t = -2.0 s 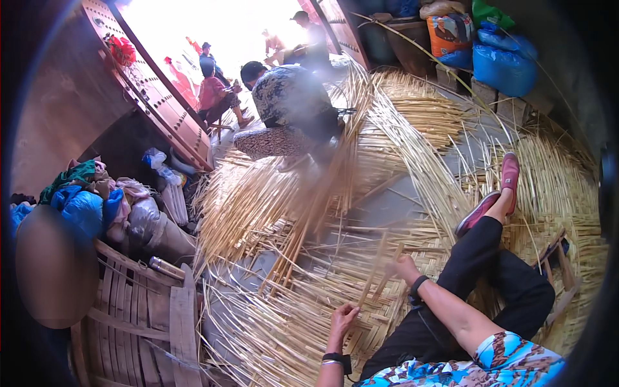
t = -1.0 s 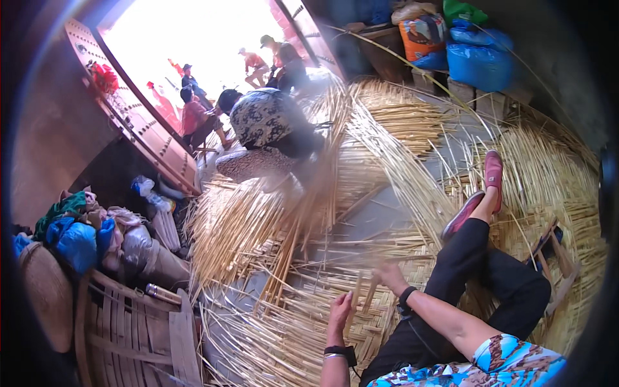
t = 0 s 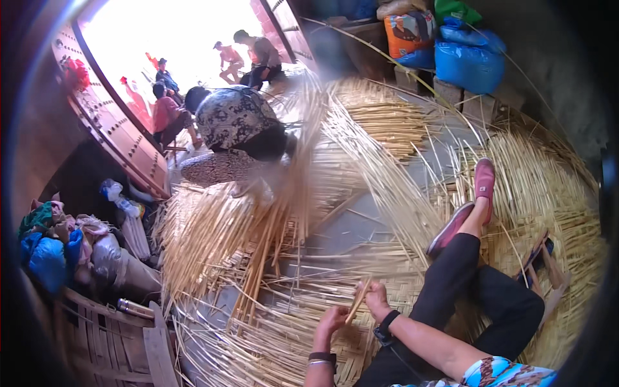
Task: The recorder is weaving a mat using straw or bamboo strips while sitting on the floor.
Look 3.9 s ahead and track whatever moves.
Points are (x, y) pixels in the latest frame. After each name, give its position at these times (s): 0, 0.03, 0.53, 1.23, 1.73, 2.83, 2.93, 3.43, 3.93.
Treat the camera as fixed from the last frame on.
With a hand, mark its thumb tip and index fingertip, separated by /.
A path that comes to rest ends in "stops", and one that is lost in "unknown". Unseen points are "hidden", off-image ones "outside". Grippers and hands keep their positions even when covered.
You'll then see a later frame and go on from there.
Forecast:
wide flat straw strip: (358, 301) (357, 304) (351, 285) (357, 297) (356, 299) (353, 300) (352, 296) (350, 300) (348, 306)
left hand: (353, 317)/(350, 314) (351, 318)/(349, 316) (336, 306)/(338, 310) (330, 317)/(333, 320) (331, 315)/(333, 322) (328, 314)/(327, 316) (329, 313)/(328, 315) (328, 320)/(327, 321) (327, 314)/(328, 320)
right hand: (359, 282)/(356, 287) (358, 284)/(355, 288) (356, 272)/(353, 269) (343, 308)/(348, 297) (335, 316)/(344, 305) (333, 305)/(339, 306) (335, 302)/(340, 301) (331, 305)/(328, 299) (330, 299)/(332, 295)

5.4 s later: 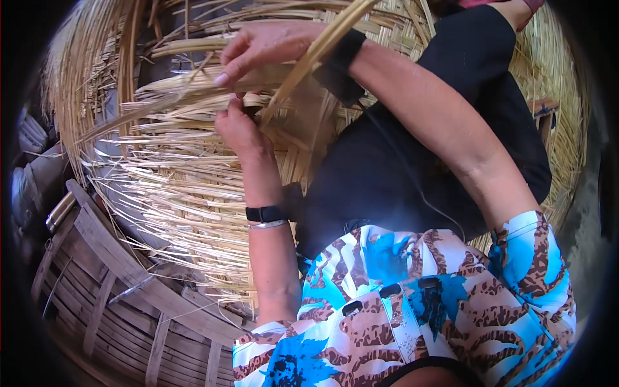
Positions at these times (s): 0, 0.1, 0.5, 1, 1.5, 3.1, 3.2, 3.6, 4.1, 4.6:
wide flat straw strip: (314, 56) (313, 58) (315, 60) (318, 79) hidden hidden hidden (262, 83) stops
thin split straw strip: hidden hidden hidden hidden hidden (128, 110) (124, 121) (151, 103) (162, 91) (82, 104)
left hand: (235, 95)/(239, 93) (237, 95)/(242, 94) (260, 92)/(264, 93) (206, 84)/(207, 61) (178, 112)/(173, 94) (169, 122)/(173, 108) (172, 120)/(174, 103) (131, 113)/(141, 112) (141, 111)/(142, 113) (140, 131)/(154, 135)
right hand: (218, 87)/(228, 80) (220, 85)/(232, 83) (227, 68)/(239, 79) (259, 71)/(255, 72) (270, 53)/(257, 53) (270, 57)/(253, 61) (270, 59)/(251, 61) (260, 20)/(264, 49) (266, 45)/(264, 61) (284, 33)/(282, 51)

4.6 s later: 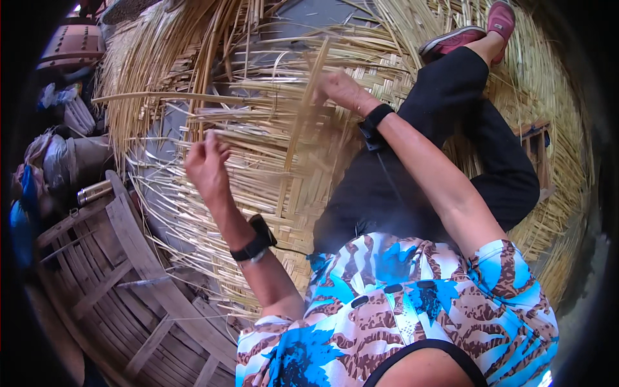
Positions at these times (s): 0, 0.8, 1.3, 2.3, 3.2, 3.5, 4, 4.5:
thin split straw strip: (169, 96) (164, 148) (174, 165) (378, 171) (316, 169) (319, 179) (323, 168) (335, 137)
left hand: (210, 130)/(217, 137) (254, 89)/(248, 101) (117, 214)/(125, 205) (335, 163)/(336, 154) (235, 111)/(239, 118) (243, 130)/(247, 132) (245, 135)/(252, 133) (259, 131)/(259, 131)
right hand: (316, 82)/(314, 96) (315, 114)/(314, 111) (336, 81)/(335, 77) (301, 133)/(294, 135) (283, 161)/(274, 160) (292, 172)/(285, 172) (281, 152)/(279, 162) (269, 147)/(268, 156)

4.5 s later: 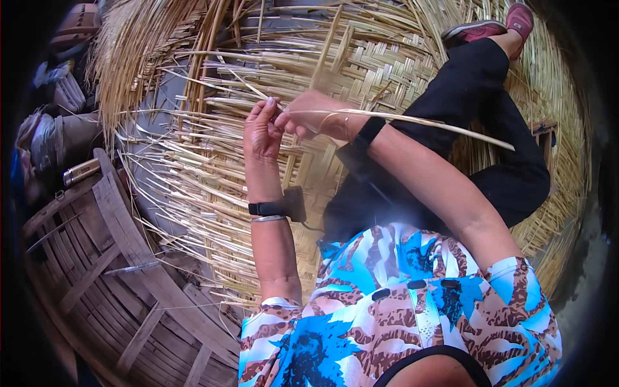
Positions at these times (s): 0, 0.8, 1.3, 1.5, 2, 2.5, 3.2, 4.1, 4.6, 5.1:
wide flat straw strip: (322, 58) (322, 58) (322, 58) (322, 58) (319, 52) (317, 49) (318, 74) hidden hidden (362, 67)
thin split straw strip: (363, 113) (313, 132) hidden hidden hidden hidden hidden hidden hidden hidden
left hand: (272, 100)/(272, 100) (250, 97)/(254, 98) (165, 181)/(182, 164) (170, 167)/(182, 157) (302, 31)/(297, 35) (317, 65)/(307, 63) (348, 114)/(332, 100) (343, 82)/(338, 69) (341, 62)/(340, 66) (338, 64)/(340, 74)
right hand: (285, 118)/(282, 129) (298, 82)/(308, 87) unknown

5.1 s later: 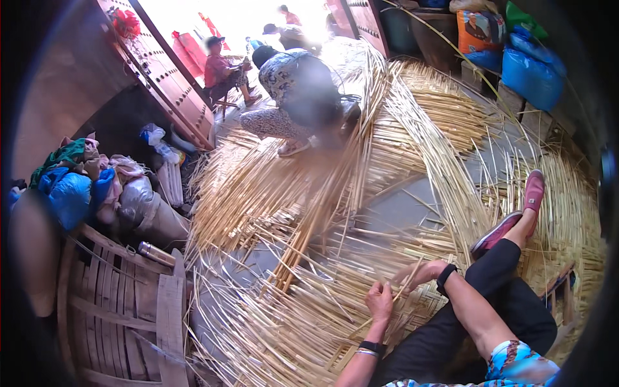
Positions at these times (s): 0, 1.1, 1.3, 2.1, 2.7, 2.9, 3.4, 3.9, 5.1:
wide flat straw strip: (403, 283) (408, 287) (412, 292) (420, 282) (415, 294) (414, 298) (411, 285) (405, 281) (416, 320)
left hand: (387, 282)/(387, 289) (377, 285)/(375, 279) (375, 291)/(367, 288) (400, 283)/(399, 291) (392, 283)/(392, 291) (395, 289)/(394, 294) (390, 282)/(391, 286) (382, 277)/(383, 282) (408, 309)/(406, 289)
right hand: (404, 292)/(393, 281) (383, 280)/(377, 283) (396, 264)/(388, 263) (404, 255)/(404, 248) (396, 266)/(397, 261) (397, 276)/(395, 259) (393, 274)/(396, 265) (389, 264)/(390, 263) (392, 266)/(397, 263)

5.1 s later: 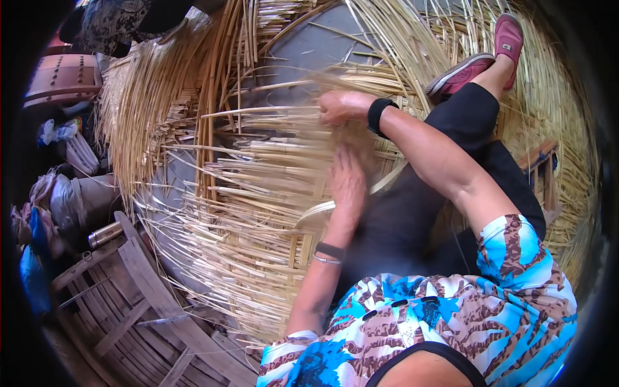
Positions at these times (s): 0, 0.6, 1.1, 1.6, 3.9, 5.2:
wide flat straw strip: (379, 184) (379, 184) (379, 184) (306, 160) hidden (305, 173)
left hand: (359, 169)/(350, 144) (347, 186)/(329, 176) (350, 180)/(338, 172) (296, 188)/(284, 179) (329, 260)/(317, 254) (342, 256)/(323, 257)
right hand: (324, 117)/(330, 112) (331, 112)/(327, 102) (335, 117)/(320, 94) (433, 132)/(416, 101) unknown

